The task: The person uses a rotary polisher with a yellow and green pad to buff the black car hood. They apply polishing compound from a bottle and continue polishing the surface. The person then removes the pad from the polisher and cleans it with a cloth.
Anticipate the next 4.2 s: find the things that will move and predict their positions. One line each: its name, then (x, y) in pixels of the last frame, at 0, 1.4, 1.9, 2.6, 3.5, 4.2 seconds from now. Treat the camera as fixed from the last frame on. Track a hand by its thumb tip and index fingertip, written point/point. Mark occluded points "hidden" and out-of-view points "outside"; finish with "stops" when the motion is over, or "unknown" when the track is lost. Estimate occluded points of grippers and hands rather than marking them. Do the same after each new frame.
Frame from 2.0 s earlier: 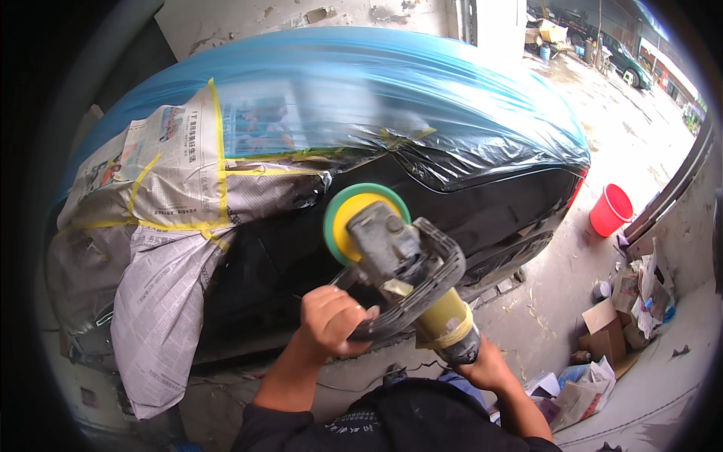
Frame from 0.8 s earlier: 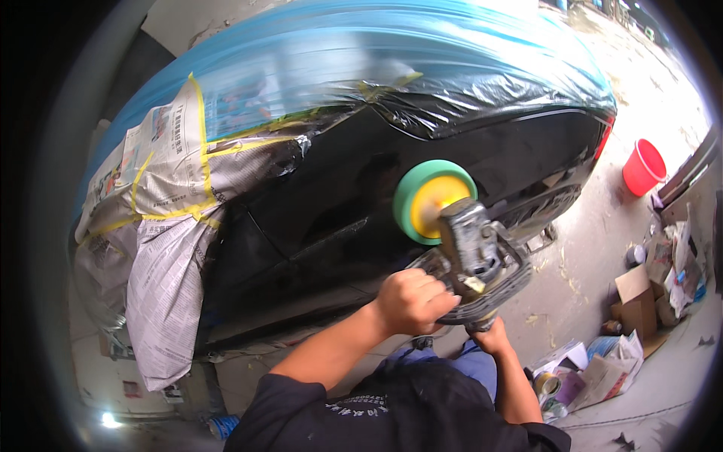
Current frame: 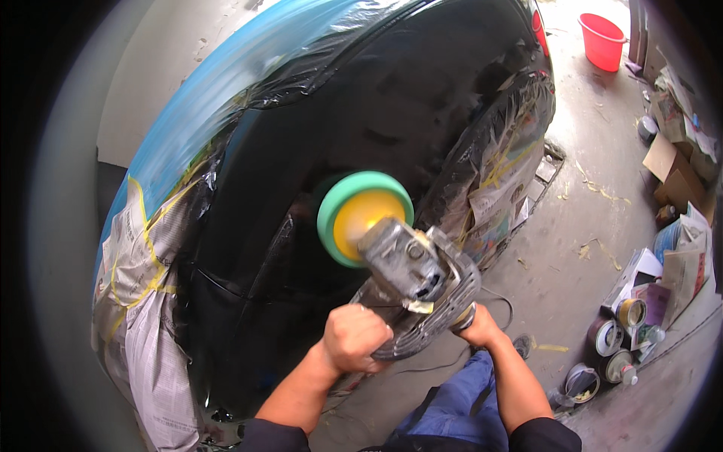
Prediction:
rotary polisher with green and yellow pad: (401, 262) (384, 310) (380, 321) (380, 327) (366, 311) (385, 264)
left hand: (389, 346)/(382, 337) (389, 374)/(385, 364) (391, 370)/(379, 371) (381, 374)/(371, 373) (351, 374)/(340, 375) (354, 341)/(344, 342)
right hand: (448, 327)/(450, 303) (409, 349)/(408, 331) (408, 349)/(408, 330) (396, 357)/(396, 342) (410, 353)/(413, 329) (432, 332)/(434, 311)

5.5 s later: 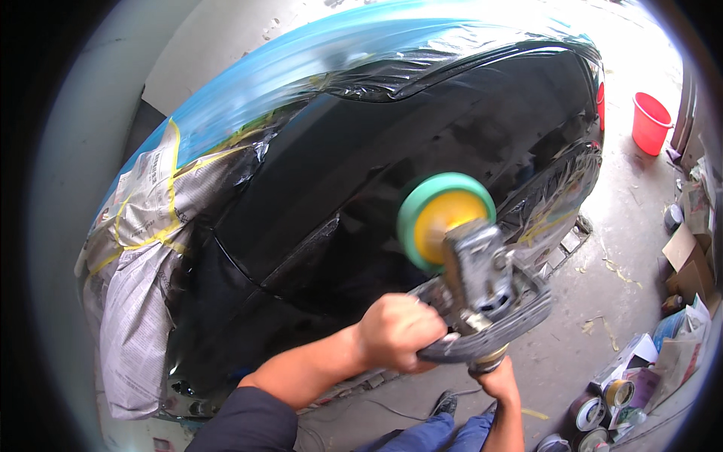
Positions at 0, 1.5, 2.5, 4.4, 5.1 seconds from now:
rotary polisher with green and yellow pad: (474, 269) (389, 346) (439, 282) (490, 235) (439, 298)
left hand: (437, 344)/(428, 336) (354, 404)/(342, 401) (385, 367)/(376, 356) (472, 310)/(458, 305) (429, 361)/(416, 360)
right hand: (468, 368)/(471, 353) (415, 395)/(417, 380) (441, 373)/(445, 359) (467, 356)/(474, 334) (438, 367)/(443, 350)

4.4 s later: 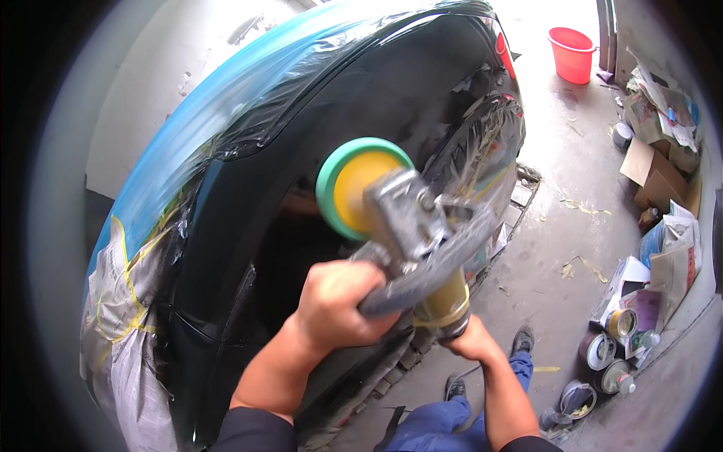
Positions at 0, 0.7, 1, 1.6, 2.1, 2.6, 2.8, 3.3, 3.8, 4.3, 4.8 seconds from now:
rotary polisher with green and yellow pad: (409, 229) (389, 300) (372, 334) (437, 246) (371, 348) (459, 153) (475, 148) (408, 149) (345, 224) (459, 109) (419, 144)
left hand: (393, 313)/(374, 314) (385, 365)/(371, 368) (375, 387)/(363, 391) (445, 317)/(427, 315) (378, 399)/(367, 400) (457, 179)/(435, 176) (478, 161)/(459, 156) (377, 174)/(361, 181) (284, 285)/(273, 299) (426, 84)/(410, 94) (381, 164)/(362, 171)
right hand: (435, 346)/(436, 323) (418, 362)/(418, 345) (410, 369)/(409, 351) (452, 334)/(448, 317) (418, 366)/(416, 348) (507, 282)/(504, 269) (516, 283)/(514, 268) (515, 267)/(508, 252) (491, 294)/(476, 260) (544, 255)/(537, 240) (522, 258)/(515, 240)

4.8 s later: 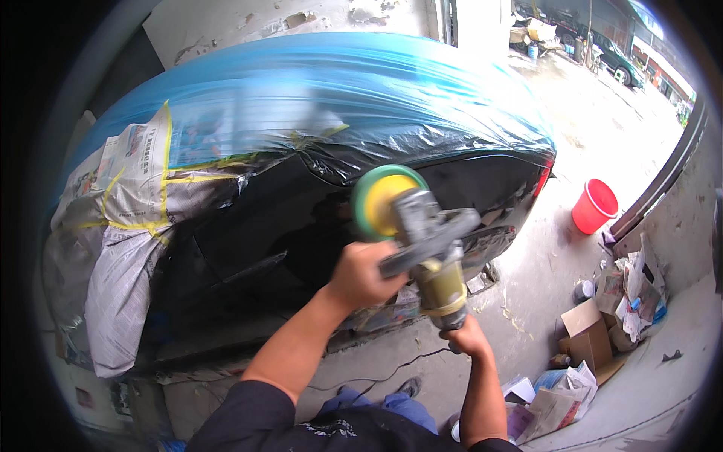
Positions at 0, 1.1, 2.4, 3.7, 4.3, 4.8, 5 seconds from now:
rotary polisher with green and yellow pad: (427, 243) (369, 374) (280, 427) outside (297, 444) outside outside
left hand: (404, 268)/(393, 266) (367, 390)/(360, 386) (258, 434)/(258, 433) outside (303, 446)/(301, 428) outside outside
right hand: (442, 335)/(444, 322) (433, 415)/(426, 406) (331, 418)/(328, 401) outside/(282, 432) (295, 450)/(289, 423) outside/(239, 434) (231, 423)/(235, 409)

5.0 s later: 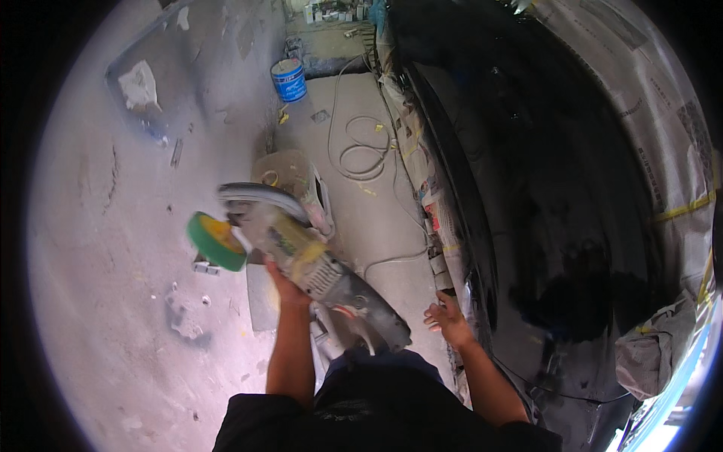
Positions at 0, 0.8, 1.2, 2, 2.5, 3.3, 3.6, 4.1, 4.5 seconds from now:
rotary polisher with green and yellow pad: (294, 251) (181, 62) hidden hidden hidden (233, 14) (259, 8) outside outside
gray power cord: (390, 260) (321, 206) (316, 156) (354, 150) (368, 137) (343, 77) (335, 23) outside outside
left hand: (263, 257)/(290, 231) (161, 59)/(205, 14) (248, 33)/(273, 18) (305, 32)/(317, 32) outside outside (241, 3)/outside outside outside
right hand: (428, 306)/(436, 293) (342, 186)/(348, 184) (355, 166)/(352, 163) (386, 192)/(397, 182) (408, 178)/(425, 176) (364, 57)/(373, 59) (332, 5)/(340, 8) outside outside

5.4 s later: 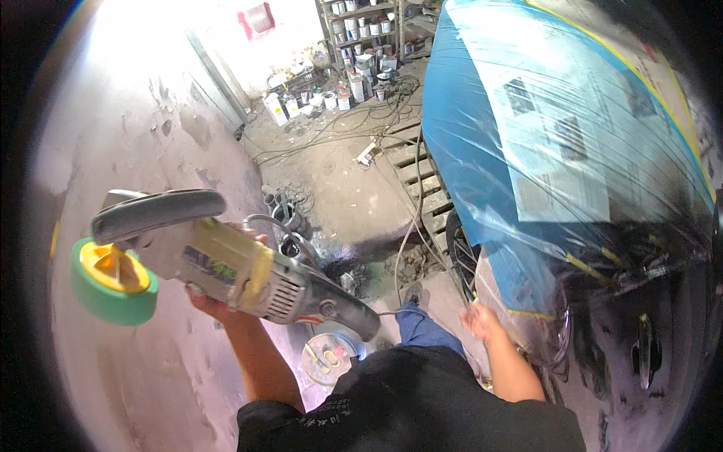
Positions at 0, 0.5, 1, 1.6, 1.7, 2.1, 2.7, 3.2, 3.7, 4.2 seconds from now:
rotary polisher with green and yellow pad: (220, 266) (192, 129) (216, 79) (213, 101) (216, 106) (235, 104) (253, 128) (252, 157) (241, 172) (252, 185)
gray power cord: (395, 282) (361, 220) (324, 131) (285, 110) (284, 112) (290, 113) (303, 128) (301, 139) (321, 165) (327, 173)
left hand: (185, 297)/(203, 225) (154, 148)/(170, 97) (193, 88)/(204, 64) (197, 104)/(204, 95) (202, 107)/(207, 103) (224, 96)/(224, 106) (249, 121)/(255, 134) (260, 146)/(266, 166) (275, 169)/(279, 192) (275, 184)/(279, 206)
right hand: (470, 303)/(464, 306) (450, 272)/(450, 272) (418, 196)/(420, 199) (397, 141)/(399, 143) (394, 127)/(398, 130) (387, 120)/(391, 123) (383, 119)/(388, 120) (373, 118)/(377, 119) (355, 155)/(360, 155) (359, 161)/(365, 160)

